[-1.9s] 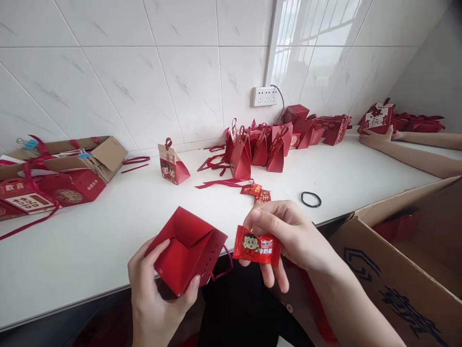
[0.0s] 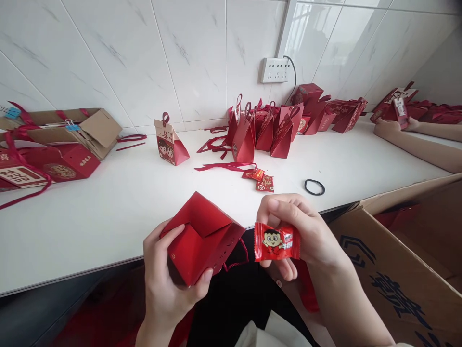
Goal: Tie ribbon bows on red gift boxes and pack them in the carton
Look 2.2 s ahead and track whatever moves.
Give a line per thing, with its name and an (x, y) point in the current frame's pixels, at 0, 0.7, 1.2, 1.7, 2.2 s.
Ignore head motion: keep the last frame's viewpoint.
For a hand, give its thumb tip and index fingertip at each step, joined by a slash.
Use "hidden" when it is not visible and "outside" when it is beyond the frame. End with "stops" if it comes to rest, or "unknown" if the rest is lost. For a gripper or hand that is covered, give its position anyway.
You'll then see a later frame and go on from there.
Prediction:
red gift box with gold emblem: (202, 239) (202, 241) (198, 289) (221, 272) (203, 276)
red milk candy with cartoon face: (277, 242) (274, 249) (222, 197) (179, 196) (179, 197)
left hand: (208, 258)/(183, 226) (209, 263)/(184, 229) (195, 322)/(169, 249) (212, 293)/(170, 202) (180, 282)/(175, 210)
right hand: (265, 200)/(265, 234) (260, 207)/(261, 237) (210, 165)/(212, 190) (162, 174)/(174, 196) (162, 177)/(175, 196)

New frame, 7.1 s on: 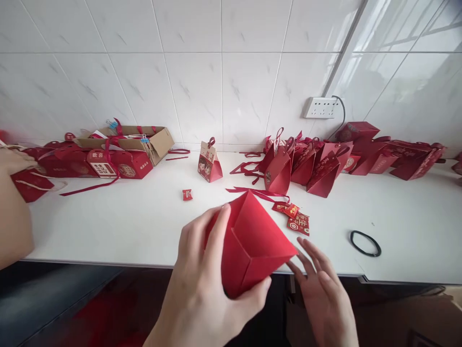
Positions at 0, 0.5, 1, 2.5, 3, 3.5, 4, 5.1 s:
red gift box with gold emblem: (249, 243) (267, 255) (278, 259) (263, 253) (255, 246) (260, 243) (254, 246) (230, 238)
red milk candy with cartoon face: (188, 195) (188, 195) (188, 195) (188, 195) (188, 195) (188, 195) (200, 203) (198, 207)
left hand: (255, 267)/(234, 207) (283, 282)/(263, 221) (285, 309)/(248, 249) (266, 229)/(272, 217) (223, 225)/(232, 214) (189, 199)/(193, 189) (197, 202)/(198, 191) (190, 206)/(193, 199)
right hand: (321, 268)/(304, 242) (283, 297)/(295, 243) (312, 306)/(320, 231) (266, 228)/(257, 222) (290, 226)/(274, 220) (289, 228)/(274, 220) (279, 232)/(266, 224) (283, 212)/(282, 196)

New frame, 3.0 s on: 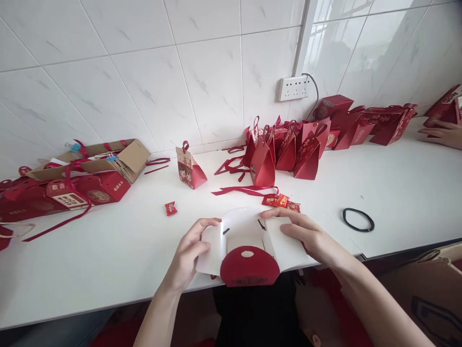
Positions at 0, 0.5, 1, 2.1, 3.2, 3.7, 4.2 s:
red gift box with gold emblem: (249, 251) (254, 246) (248, 251) (220, 249) (244, 253) (247, 259) (249, 264)
red milk candy with cartoon face: (171, 208) (169, 211) (185, 215) (178, 224) stops
bunch of red and gold snack packets: (282, 202) (282, 202) (282, 202) (282, 202) hidden (247, 227) (317, 229)
left hand: (208, 239)/(217, 224) (172, 214)/(175, 202) (181, 216)/(181, 203) (169, 225)/(171, 216) (243, 283)/(229, 216) unknown
right hand: (279, 224)/(263, 220) (279, 225)/(263, 219) (269, 232)/(256, 225) (269, 211)/(266, 192) unknown

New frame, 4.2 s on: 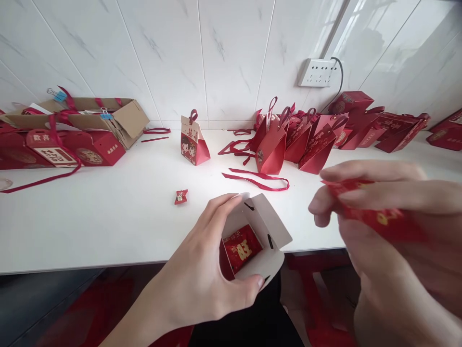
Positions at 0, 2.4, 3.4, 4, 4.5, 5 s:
red gift box with gold emblem: (250, 243) (243, 225) (209, 222) (240, 215) (247, 231) (249, 234)
red milk candy with cartoon face: (181, 197) (341, 226) (281, 212) (280, 210) (281, 213) (282, 215)
bunch of red and gold snack packets: (372, 210) (236, 226) hidden (236, 218) (240, 226) (240, 230)
left hand: (253, 270)/(245, 196) (246, 250)/(200, 192) (191, 233)/(182, 198) (243, 236)/(207, 185) (230, 242)/(223, 196) (235, 251)/(228, 198)
right hand: (350, 214)/(348, 210) (352, 236)/(353, 238) (286, 220)/(284, 227) (280, 220)/(283, 225) (260, 241)/(265, 189) (272, 245)/(275, 189)

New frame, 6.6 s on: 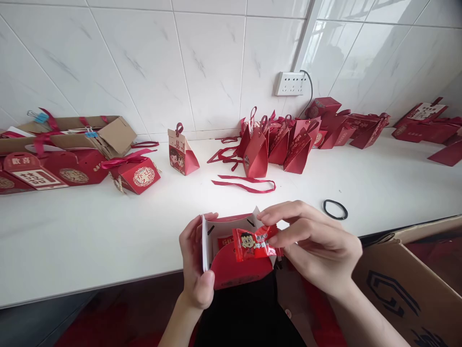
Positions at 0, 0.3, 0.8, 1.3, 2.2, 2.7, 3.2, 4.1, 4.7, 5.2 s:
red gift box with gold emblem: (235, 253) (235, 253) (239, 249) (244, 259) (248, 254) (252, 249) (249, 247) (241, 252) (246, 255) (248, 245)
red milk candy with cartoon face: (256, 243) (254, 243) (262, 251) (251, 237) (259, 225) (263, 224) (247, 258) hidden hidden hidden
bunch of red and gold snack packets: (224, 242) (224, 241) (229, 238) (235, 241) (245, 244) stops
left hand: (210, 273)/(201, 220) (211, 273)/(202, 220) (223, 263)/(202, 213) (234, 221)/(233, 241) (235, 254)/(237, 247) (236, 258)/(240, 265) (233, 262)/(239, 273) (225, 254)/(231, 225) (223, 238)/(226, 211) (240, 251)/(235, 233)
right hand: (277, 230)/(273, 254) (276, 229)/(271, 253) (283, 245)/(275, 267) (267, 235)/(263, 225) (270, 212)/(270, 226) (273, 212)/(271, 222) (299, 221)/(279, 204) (255, 246)/(253, 229) (251, 278)/(249, 226) (274, 250)/(254, 232)

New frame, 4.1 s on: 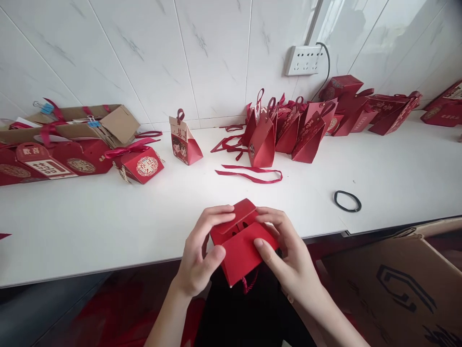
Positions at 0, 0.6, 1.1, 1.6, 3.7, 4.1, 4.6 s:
red gift box with gold emblem: (243, 243) (248, 247) (250, 236) (259, 228) (256, 228) (244, 227) (229, 213)
left hand: (225, 245)/(232, 215) (225, 228)/(228, 201) (242, 242)/(237, 224) (235, 230)/(240, 225) (235, 277)/(242, 242) (234, 251)/(239, 252) (215, 206)/(208, 182)
right hand: (257, 237)/(257, 220) (253, 271)/(252, 217) (278, 242)/(257, 223) (278, 227)/(257, 193) (274, 279)/(276, 193) (267, 262)/(248, 221) (236, 252)/(248, 199)

